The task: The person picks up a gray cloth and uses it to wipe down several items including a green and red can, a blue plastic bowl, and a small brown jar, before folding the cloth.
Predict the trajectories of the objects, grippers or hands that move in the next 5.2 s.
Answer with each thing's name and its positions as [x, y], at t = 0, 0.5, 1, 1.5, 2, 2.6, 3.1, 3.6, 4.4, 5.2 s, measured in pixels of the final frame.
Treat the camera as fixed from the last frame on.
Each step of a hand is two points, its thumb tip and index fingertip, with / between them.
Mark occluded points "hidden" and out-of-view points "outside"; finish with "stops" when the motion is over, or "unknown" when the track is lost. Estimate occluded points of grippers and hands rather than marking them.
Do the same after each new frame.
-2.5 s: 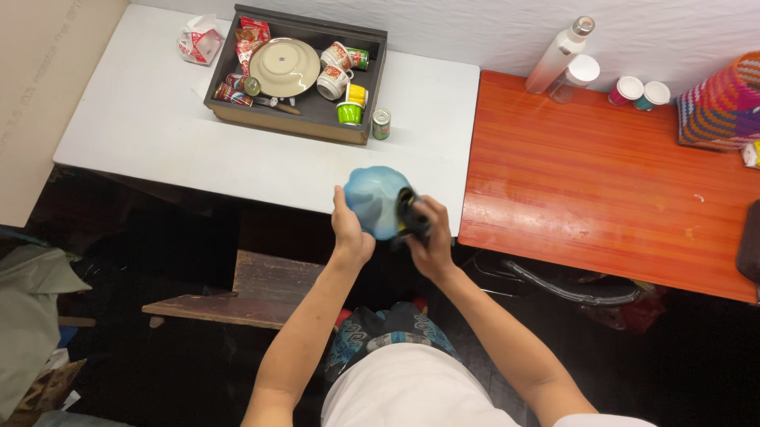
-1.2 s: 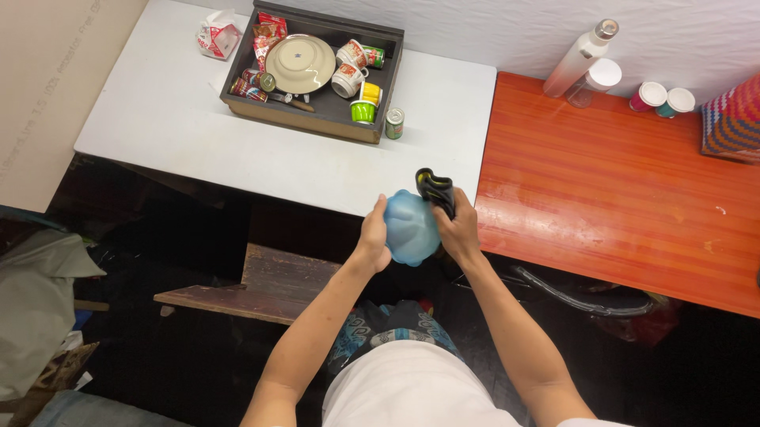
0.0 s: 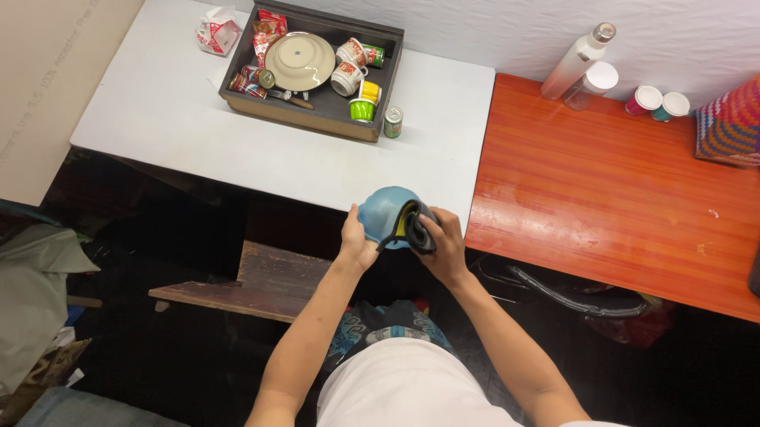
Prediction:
blue plastic bowl: [387, 215] [405, 225] [405, 219] [395, 224] [396, 211] [435, 235] [431, 224] [430, 246] [356, 248] [329, 276]
gray and yellow cloth: [414, 227] [442, 215] [425, 230] [401, 217] [406, 239] [449, 229] [453, 213] [451, 232] [371, 262] [361, 278]
left hand: [351, 207]/[378, 204] [400, 221]/[395, 189] [401, 209]/[395, 192] [381, 195]/[389, 193] [392, 200]/[388, 185] [428, 209]/[427, 202] [426, 206]/[418, 194] [431, 217]/[422, 206] [344, 233]/[351, 217] [289, 247]/[318, 227]
right hand: [410, 240]/[423, 216] [428, 205]/[434, 191] [425, 239]/[412, 208] [406, 231]/[398, 205] [406, 251]/[394, 235] [449, 236]/[434, 212] [452, 224]/[436, 201] [457, 248]/[442, 221] [358, 268]/[353, 252] [358, 306]/[348, 275]

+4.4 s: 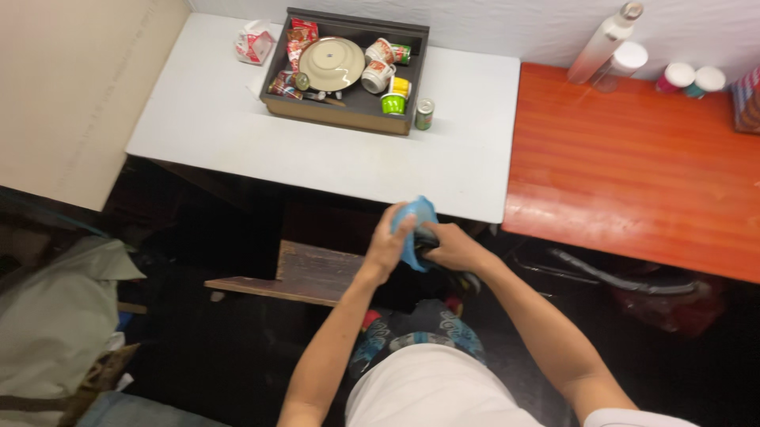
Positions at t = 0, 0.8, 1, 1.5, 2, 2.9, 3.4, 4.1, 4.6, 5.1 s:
blue plastic bowl: [414, 230] [391, 258] [398, 265] [367, 248] [381, 248] [381, 237] [386, 229] [482, 212] [506, 188] [512, 187]
gray and yellow cloth: [430, 243] [425, 257] [450, 251] [367, 229] [390, 209] [403, 209] [391, 240] [523, 212] [578, 230] [601, 234]
left hand: [405, 214]/[404, 203] [355, 229]/[373, 214] [368, 257]/[381, 255] [339, 213]/[364, 232] [360, 220]/[381, 232] [350, 206]/[379, 211] [364, 202]/[385, 213] [456, 203]/[452, 201] [487, 182]/[486, 180] [504, 184]/[489, 184]
right hand: [418, 249]/[411, 235] [424, 283]/[411, 255] [436, 280]/[425, 251] [388, 251]/[371, 219] [390, 236]/[394, 207] [407, 222]/[414, 211] [396, 259]/[394, 232] [510, 211]/[524, 199] [570, 225]/[571, 212] [601, 229]/[602, 219]

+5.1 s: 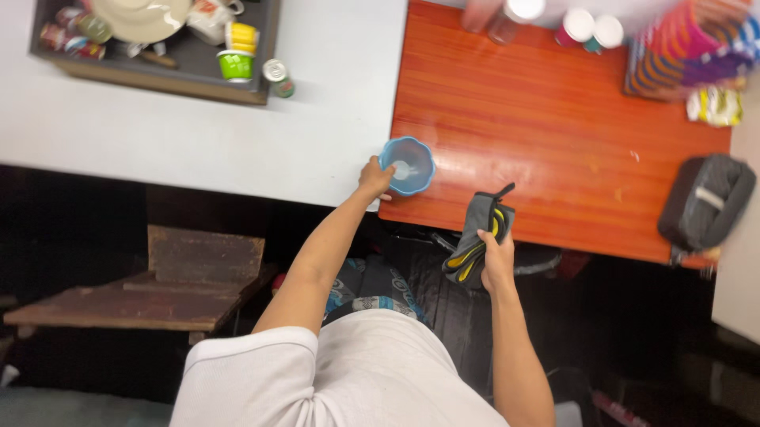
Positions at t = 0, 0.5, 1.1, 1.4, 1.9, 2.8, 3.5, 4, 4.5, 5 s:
gray and yellow cloth: [480, 235] [370, 230] [171, 270] [126, 250] [199, 223] [210, 181] [235, 185] [233, 168] stops
left hand: [394, 166]/[382, 162] [367, 234]/[357, 208] [130, 262]/[125, 251] [118, 257]/[94, 243] [170, 238]/[170, 214] [193, 199]/[187, 183] [229, 194]/[197, 176] [228, 180]/[205, 163] [230, 163]/[211, 158] [234, 173]/[224, 165]
right hand: [480, 231]/[485, 217] [376, 235]/[375, 206] [192, 274]/[198, 258] [139, 279]/[157, 246] [217, 215]/[217, 206] [236, 174]/[226, 166] [214, 150]/[213, 157] [233, 169]/[235, 159] [235, 135]/[233, 142] [238, 153]/[242, 146]

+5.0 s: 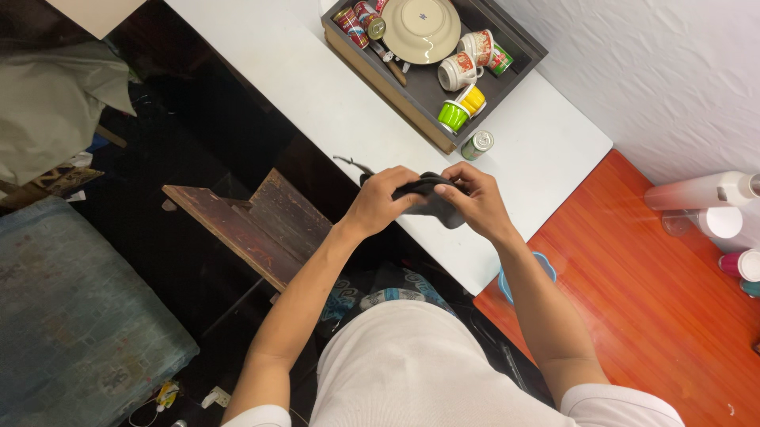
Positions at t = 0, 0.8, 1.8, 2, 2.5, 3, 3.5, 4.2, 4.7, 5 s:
gray and yellow cloth: [425, 198] [448, 206] [390, 216] [388, 230] [361, 230] [356, 215] [337, 239] [354, 250] [351, 225] [344, 233]
left hand: [423, 202]/[417, 190] [360, 200]/[353, 196] [390, 215]/[392, 206] [387, 218]/[381, 210] [349, 203]/[340, 188] [320, 225]/[340, 197] [325, 243]/[334, 226] [339, 255]/[356, 233] [332, 229]/[343, 184] [314, 243]/[334, 189]
right hand: [436, 188]/[439, 184] [524, 174]/[526, 173] [409, 219]/[407, 207] [396, 234]/[400, 213] [384, 248]/[389, 227] [393, 207]/[382, 200] [361, 245]/[368, 217] [365, 235]/[374, 227] [380, 242]/[374, 235] [361, 249]/[362, 240]

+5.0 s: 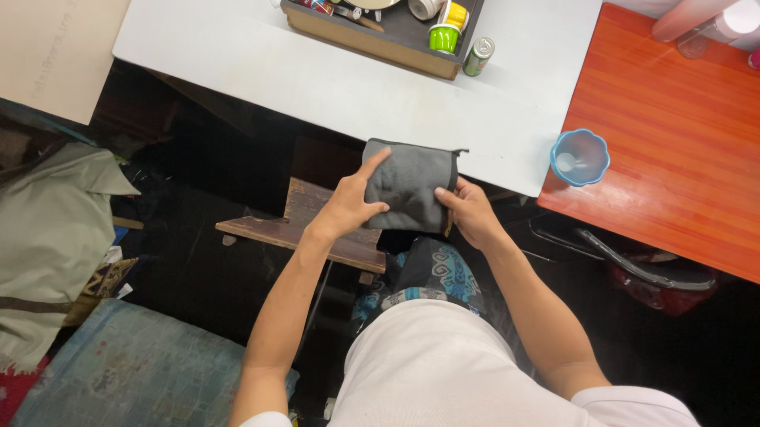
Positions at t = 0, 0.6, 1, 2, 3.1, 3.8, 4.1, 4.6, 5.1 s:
gray and yellow cloth: [410, 186] [419, 170] [415, 160] [540, 26] outside [481, 154] [468, 176] [535, 175] [522, 190]
green and red can: outside outside outside outside outside [402, 130] [435, 191] [511, 203] [492, 177]
left hand: [390, 207]/[387, 147] [391, 164]/[382, 157] [395, 163]/[387, 153] [441, 35]/[438, 16] outside [389, 103]/[400, 104] [434, 164]/[437, 160] [510, 179]/[503, 176] [500, 158]/[488, 148]
right hand: [431, 195]/[425, 188] [452, 167]/[449, 155] [468, 144]/[458, 149] [544, 9]/[547, 8] [527, 7]/outside [495, 146]/[491, 135] [451, 182]/[459, 162] [522, 180]/[527, 168] [520, 190]/[536, 166]

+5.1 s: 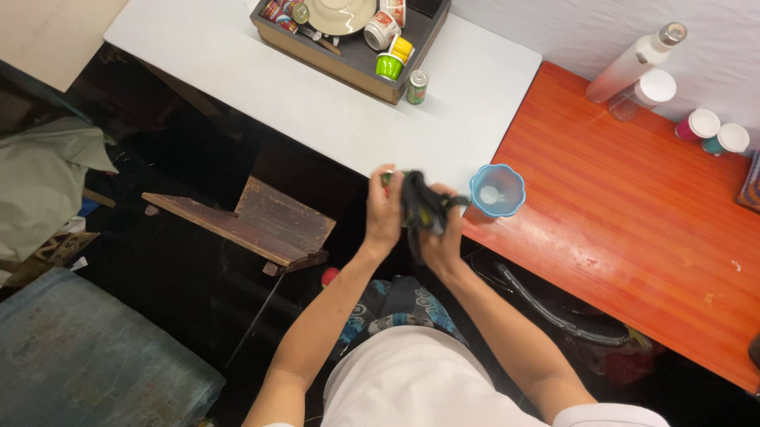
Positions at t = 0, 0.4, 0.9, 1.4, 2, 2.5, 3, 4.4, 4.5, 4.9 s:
gray and yellow cloth: [423, 209] [439, 201] [440, 187] [436, 189] [397, 198] [357, 201] [369, 222] [437, 234] [432, 237] [445, 226]
green and red can: [392, 190] [409, 214] [407, 190] [415, 209] [380, 167] [339, 187] [333, 213] [406, 258] [401, 247] [420, 240]
left hand: [398, 173]/[399, 167] [418, 197]/[403, 178] [413, 176]/[396, 165] [409, 186]/[413, 180] [369, 155]/[380, 153] [337, 159]/[352, 175] [351, 192]/[364, 196] [405, 228]/[414, 228] [399, 217]/[410, 218] [414, 226]/[414, 207]
right hand: [422, 209]/[436, 188] [433, 196]/[434, 181] [433, 187]/[438, 171] [430, 196]/[439, 175] [393, 201]/[402, 181] [356, 206]/[360, 182] [364, 222]/[377, 206] [424, 233]/[441, 216] [413, 240]/[435, 219] [417, 237]/[423, 215]

